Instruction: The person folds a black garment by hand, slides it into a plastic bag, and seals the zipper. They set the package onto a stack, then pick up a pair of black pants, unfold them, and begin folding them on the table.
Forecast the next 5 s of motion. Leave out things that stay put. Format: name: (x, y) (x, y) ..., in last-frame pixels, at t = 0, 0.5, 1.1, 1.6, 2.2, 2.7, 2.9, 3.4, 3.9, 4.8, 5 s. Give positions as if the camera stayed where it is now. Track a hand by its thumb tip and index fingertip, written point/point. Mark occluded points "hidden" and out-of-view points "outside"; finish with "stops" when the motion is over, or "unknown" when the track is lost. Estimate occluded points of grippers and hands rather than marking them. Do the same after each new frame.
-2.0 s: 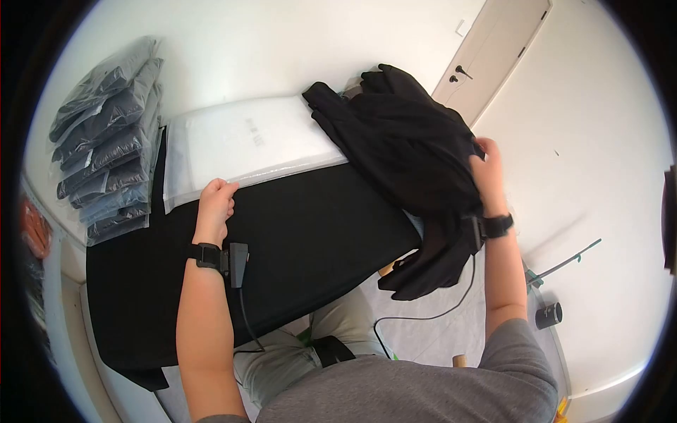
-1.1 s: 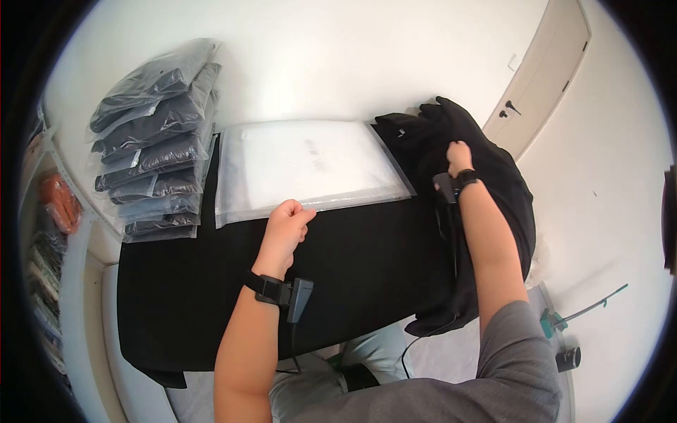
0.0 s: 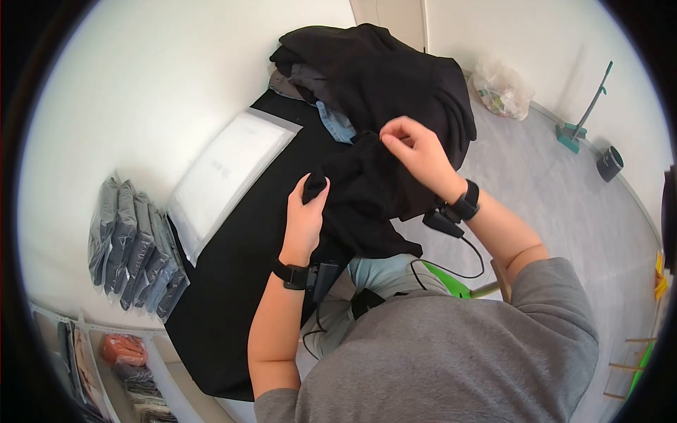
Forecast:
black pants: (365, 196) (415, 216) (508, 163) (485, 156) (511, 163) (528, 187) (530, 189) (542, 181) (514, 177) (517, 182) (521, 180)
left hand: (328, 181)/(326, 173) (385, 211)/(383, 185) (456, 23)/(451, 25) (499, 46)/(491, 43) (489, 74)/(475, 60) (494, 119)/(495, 87) (509, 108)/(501, 89) (494, 67)/(491, 77) (476, 43)/(463, 55) (541, 97)/(522, 104) (547, 99)/(524, 97)
right hand: (382, 146)/(380, 138) (417, 193)/(396, 174) (579, 150)/(568, 144) (513, 169)/(515, 137) (597, 128)/(597, 124) (613, 148)/(617, 141) (612, 143)/(606, 122) (615, 150)/(605, 136) (591, 104)/(577, 104) (538, 99)/(520, 104) (548, 107)/(515, 100)

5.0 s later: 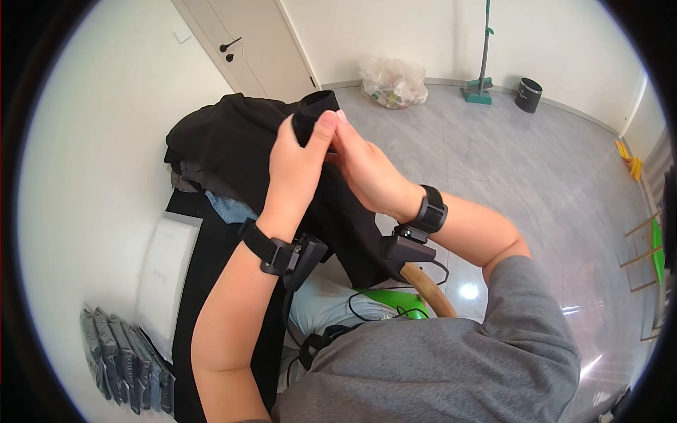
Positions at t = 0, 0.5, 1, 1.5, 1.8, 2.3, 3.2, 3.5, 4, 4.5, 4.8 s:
black pants: (341, 211) (338, 186) (335, 200) (345, 207) (352, 209) (289, 202) (305, 207) (325, 201) (324, 195) (248, 220) (231, 222)
left hand: (326, 113)/(320, 120) (283, 106)/(281, 105) (280, 142)/(246, 88) (325, 165)/(323, 126) (325, 151)/(324, 145) (129, 123)/(132, 106) (169, 126)/(167, 107) (159, 135)/(154, 116) (151, 139)/(148, 121) (66, 199)/(68, 189) (78, 191)/(80, 181)
right hand: (333, 119)/(302, 135) (357, 122)/(352, 100) (327, 150)/(325, 129) (330, 168)/(335, 140) (359, 178)/(354, 151) (393, 220)/(389, 209) (389, 211)/(363, 212) (397, 203)/(390, 200) (408, 178)/(400, 175) (364, 193)/(346, 149) (354, 205)/(345, 191)

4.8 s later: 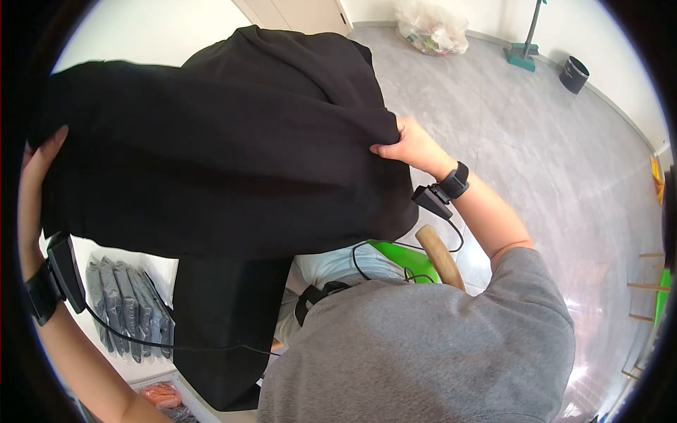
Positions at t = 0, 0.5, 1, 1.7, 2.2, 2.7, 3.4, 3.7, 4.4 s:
black pants: (217, 164) (273, 121) (270, 136) (213, 267) (227, 356) (197, 418) (257, 367) (261, 369) (277, 302)
left hand: (57, 153)/(62, 141) outside unknown
right hand: (374, 150)/(365, 132) (402, 182)/(394, 159) (413, 192)/(411, 181) (414, 167)/(411, 158) (406, 114)/(407, 97) (439, 127)/(430, 103) (370, 170)/(350, 162) (374, 167)/(355, 156) (290, 146)/(314, 131)

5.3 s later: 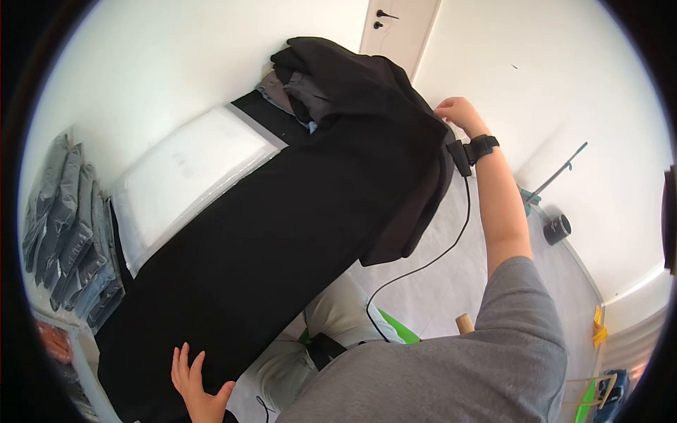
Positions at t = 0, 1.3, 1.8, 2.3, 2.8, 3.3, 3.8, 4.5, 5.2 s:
black pants: (275, 238) (269, 234) (234, 268) (198, 317) (198, 324) (203, 321) (205, 306) (191, 305) (190, 293)
left hand: (227, 383)/(203, 360) (241, 389)/(226, 378) (241, 384)/(224, 364) (214, 384)/(196, 366) (226, 402)/(223, 395) (201, 398)/(193, 381) (164, 354)/(161, 365) (152, 362)/(155, 375) (114, 401)/(125, 404)
right hand: (436, 112)/(438, 115) (377, 80)/(376, 89) (335, 200)/(323, 183) (262, 365)/(222, 357) (263, 345)/(222, 348) (265, 339)/(234, 341) (263, 259)/(271, 253) (211, 365)/(190, 359) (201, 367)/(176, 348)

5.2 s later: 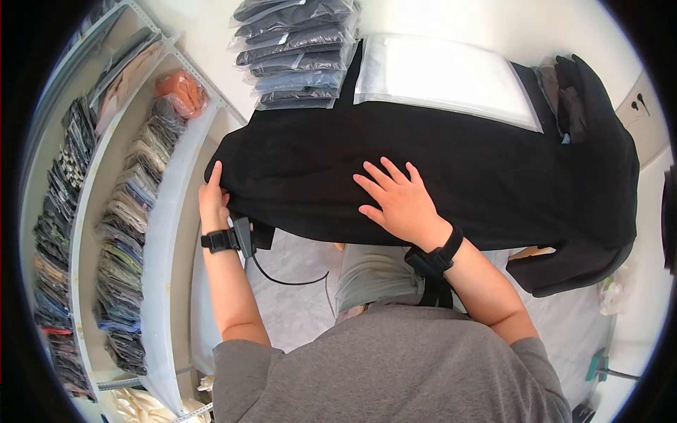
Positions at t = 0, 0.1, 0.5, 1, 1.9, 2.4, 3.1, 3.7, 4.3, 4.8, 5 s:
black pants: (407, 153) (407, 155) (430, 164) (425, 172) (455, 177) (492, 173) (435, 165) (372, 183) (417, 175) (474, 170) (477, 171)
left hand: (219, 162)/(223, 173) (220, 159)/(223, 166) (276, 96)/(261, 85) (390, 236)/(404, 225) (415, 231)/(408, 215) (368, 144)/(361, 146) (235, 168)/(238, 161) (324, 236)/(325, 211) (331, 209)/(324, 180) (413, 222)/(400, 213) (428, 221)/(407, 221)
right hand: (363, 208)/(359, 176) (364, 208)/(360, 176) (367, 205)/(362, 176) (440, 140)/(420, 138) (482, 177)/(480, 156) (479, 178)/(488, 151) (361, 175)/(369, 145) (323, 109)/(321, 96) (407, 50)/(403, 29) (580, 151)/(575, 131) (563, 173)/(565, 164)

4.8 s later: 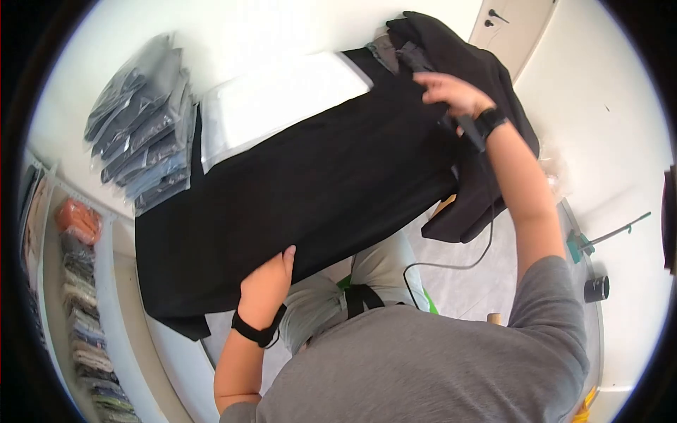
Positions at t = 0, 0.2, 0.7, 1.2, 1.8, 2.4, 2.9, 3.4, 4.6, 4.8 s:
black pants: (323, 180) (329, 177) (328, 181) (300, 200) (307, 197) (304, 195) (307, 193) (307, 195) (310, 191) (314, 191)
left hand: (292, 255)/(279, 253) (302, 249)/(288, 257) (307, 260)/(293, 253) (270, 293)/(274, 286) (252, 255)/(250, 237) (237, 256)/(250, 242) (245, 257)/(234, 263) (248, 254)/(242, 244) (250, 273)/(263, 260) (246, 276)/(262, 260)
right hand: (426, 99)/(415, 83) (422, 128)/(423, 117) (416, 120)/(414, 101) (339, 241)/(317, 225) (307, 257)/(284, 249) (306, 236)/(299, 225) (320, 219)/(331, 213) (290, 265)/(274, 259) (326, 246)/(333, 239) (387, 195)/(392, 191)

